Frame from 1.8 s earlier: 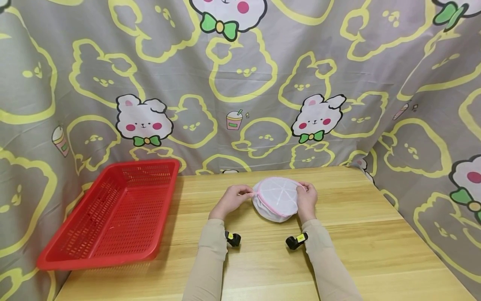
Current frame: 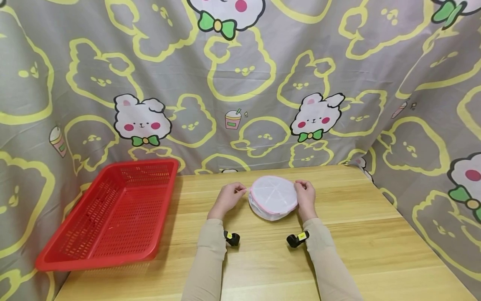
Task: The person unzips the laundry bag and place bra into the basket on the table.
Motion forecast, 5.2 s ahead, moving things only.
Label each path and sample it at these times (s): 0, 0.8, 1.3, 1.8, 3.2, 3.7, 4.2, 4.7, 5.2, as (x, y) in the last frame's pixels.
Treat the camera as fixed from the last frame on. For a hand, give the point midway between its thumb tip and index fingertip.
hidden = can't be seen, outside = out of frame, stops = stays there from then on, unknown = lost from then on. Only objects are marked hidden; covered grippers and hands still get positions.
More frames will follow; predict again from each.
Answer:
right hand: (297, 183) (296, 182) (289, 184) (287, 186) (290, 183) (291, 183) stops

